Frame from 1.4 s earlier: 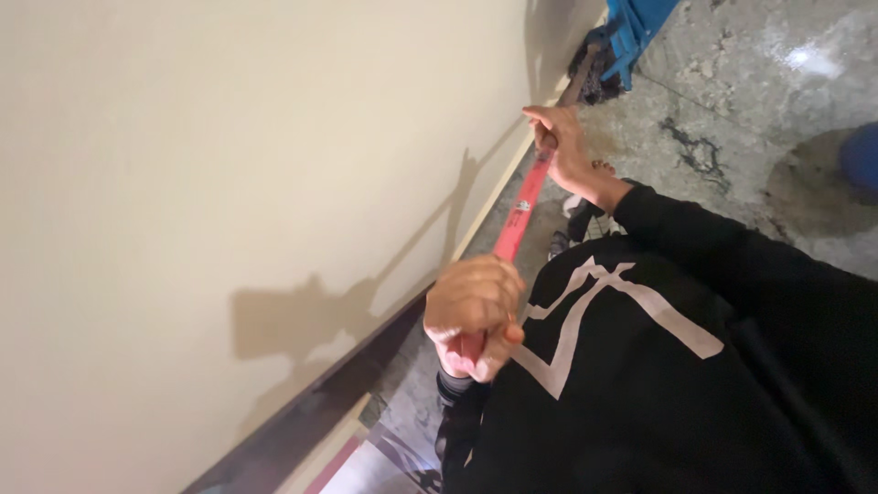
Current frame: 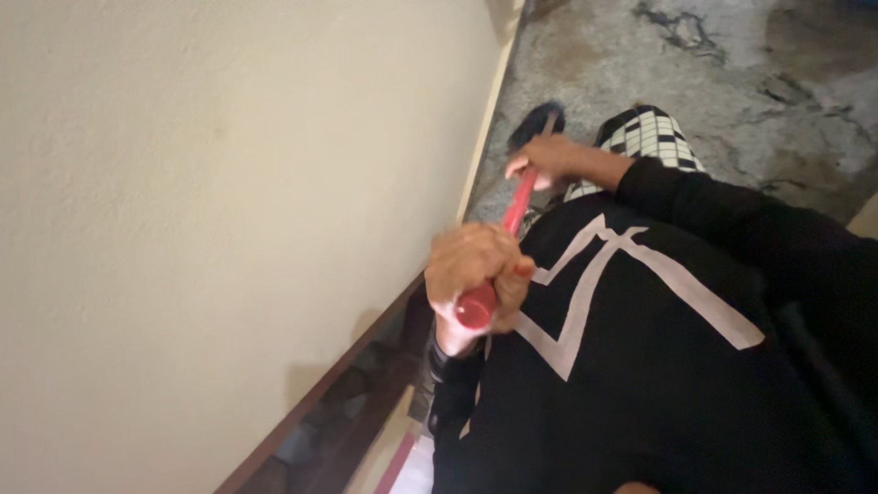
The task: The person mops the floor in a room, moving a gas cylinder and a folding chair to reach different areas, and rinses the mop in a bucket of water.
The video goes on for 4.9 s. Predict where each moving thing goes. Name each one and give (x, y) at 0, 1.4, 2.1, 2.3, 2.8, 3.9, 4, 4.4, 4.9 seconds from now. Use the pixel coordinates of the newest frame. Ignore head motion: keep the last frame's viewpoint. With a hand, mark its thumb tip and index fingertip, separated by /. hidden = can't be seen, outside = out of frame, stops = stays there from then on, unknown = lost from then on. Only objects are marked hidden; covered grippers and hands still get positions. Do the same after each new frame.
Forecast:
string mop with red handle: (523, 196) (647, 170) (589, 194) (634, 174) (814, 98) outside outside outside outside
left hand: (528, 259)/(502, 270) (631, 211)/(612, 234) (621, 379)/(575, 340) (605, 472)/(551, 419) (579, 358)/(538, 341) outside outside outside outside
right hand: (533, 187)/(515, 180) (621, 149)/(620, 140) (557, 156)/(554, 151) (595, 113)/(595, 107) (741, 21)/(755, 11) outside outside outside outside/(843, 92)

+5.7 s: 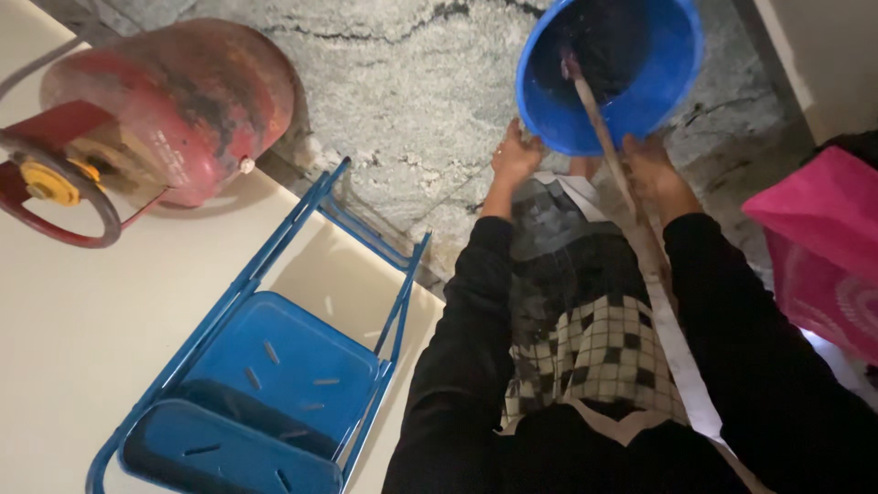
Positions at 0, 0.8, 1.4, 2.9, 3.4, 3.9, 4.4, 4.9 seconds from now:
string mop with red handle: (634, 206) (613, 156) (616, 202) (685, 363) (688, 408) (705, 451) (710, 473) outside
blue plastic bucket: (610, 66) (612, 87) (615, 161) (709, 341) (724, 384) (732, 398) stops
left hand: (538, 135)/(515, 114) (542, 124)/(521, 101) (556, 199)/(544, 182) (651, 341)/(641, 324) (664, 371)/(660, 354) (711, 422)/(703, 425) (696, 452)/(688, 450) (682, 394)/(714, 388)
right hand: (623, 132)/(627, 133) (624, 137)/(625, 133) (633, 200)/(634, 203) (694, 352)/(684, 354) (697, 392)/(684, 394) (727, 431)/(692, 437) (716, 422)/(699, 413) (709, 459)/(688, 440)

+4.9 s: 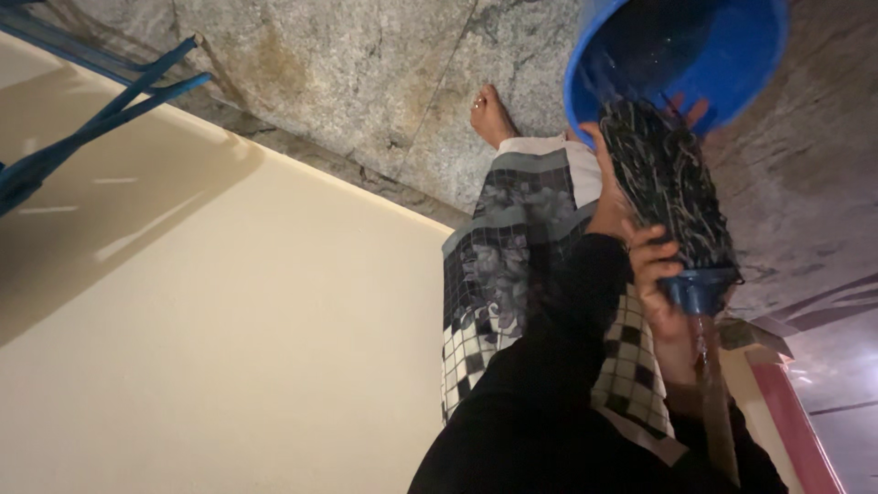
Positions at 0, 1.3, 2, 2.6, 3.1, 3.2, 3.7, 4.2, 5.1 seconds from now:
string mop with red handle: (702, 316) (666, 283) (678, 328) (651, 302) (671, 292) (674, 293) (690, 317) (723, 302) (208, 172)
left hand: (583, 127)/(665, 104) (683, 96)/(658, 77) (647, 117)/(683, 111) (706, 157)/(699, 140) (686, 139)/(705, 111) (675, 135)/(691, 116) (690, 120)/(674, 86) (653, 239)/(707, 263) (49, 7)/(138, 13)
right hand: (673, 243)/(624, 220) (647, 218)/(646, 210) (701, 271)/(644, 282) (626, 246)/(640, 213) (612, 220)/(656, 176) (609, 220)/(647, 177) (651, 247)/(663, 201) (655, 180)/(663, 165) (256, 356)/(241, 287)

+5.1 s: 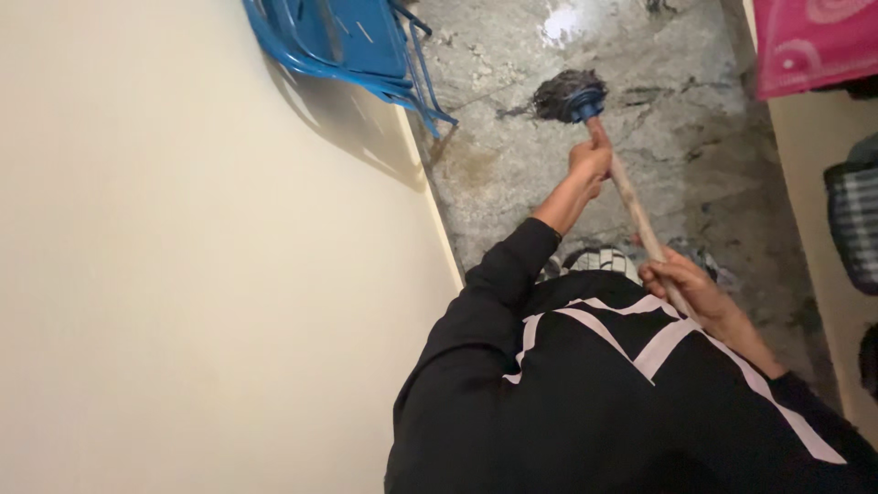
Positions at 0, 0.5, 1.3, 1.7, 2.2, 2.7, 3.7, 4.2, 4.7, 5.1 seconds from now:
string mop with red handle: (631, 203) (628, 116) outside outside outside outside outside outside outside outside
left hand: (604, 126)/(617, 148) (638, 101)/(635, 106) outside outside outside outside outside outside outside outside
right hand: (656, 260)/(634, 240) (637, 143)/(636, 144) outside outside outside outside outside outside outside outside

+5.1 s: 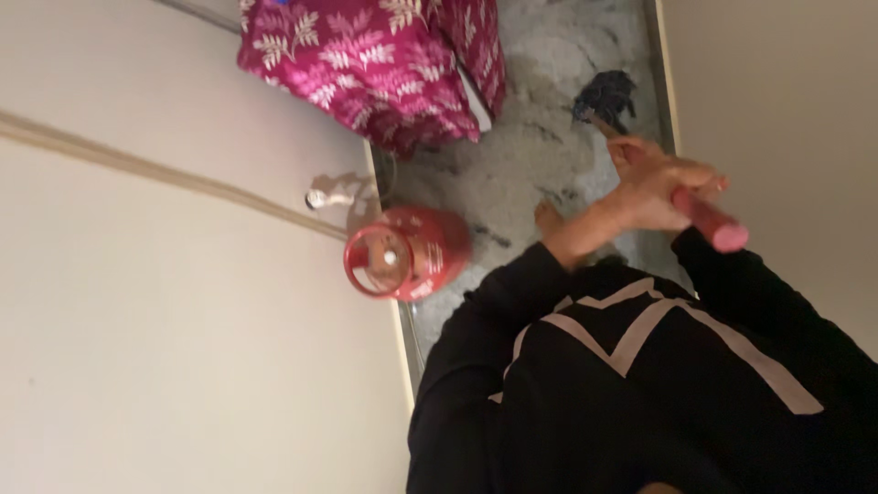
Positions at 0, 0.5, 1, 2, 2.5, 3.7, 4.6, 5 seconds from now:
string mop with red handle: (634, 158) (618, 39) outside outside outside outside outside outside
left hand: (708, 200)/(700, 198) (682, 27)/(654, 51) outside outside outside outside outside outside
right hand: (618, 163)/(617, 165) (602, 72)/(602, 75) outside outside outside outside outside outside

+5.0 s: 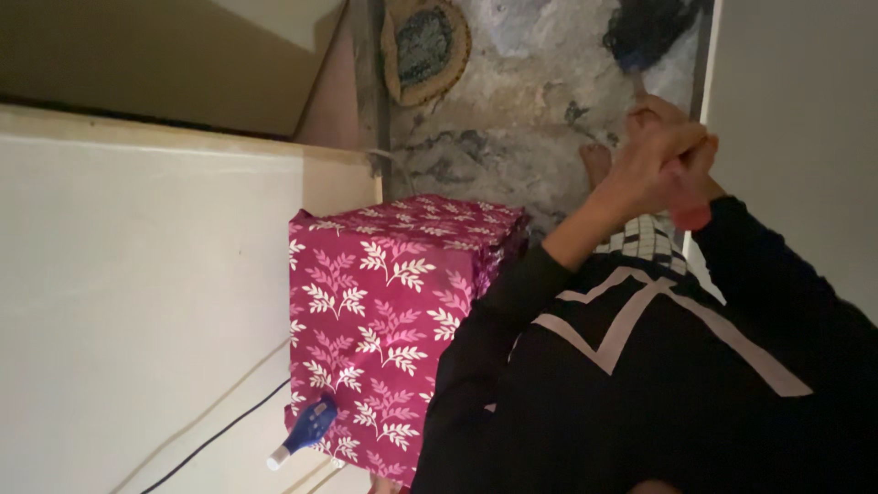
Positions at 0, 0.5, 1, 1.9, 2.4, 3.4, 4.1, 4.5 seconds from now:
string mop with red handle: (648, 117) (546, 168) (528, 199) (646, 215) (657, 311) (593, 400) (633, 414) (614, 445)
left hand: (707, 150)/(690, 157) (628, 185)/(617, 173) (602, 191)/(605, 166) (657, 269)/(656, 259) (691, 383)/(710, 380) (711, 458)/(687, 445) (667, 470)/(678, 462) outside
right hand: (651, 145)/(643, 116) (543, 158)/(538, 151) (537, 191)/(511, 182) (634, 213)/(638, 198) (644, 287)/(655, 277) (630, 431)/(579, 383) (645, 367)/(631, 363) (608, 396)/(598, 389)

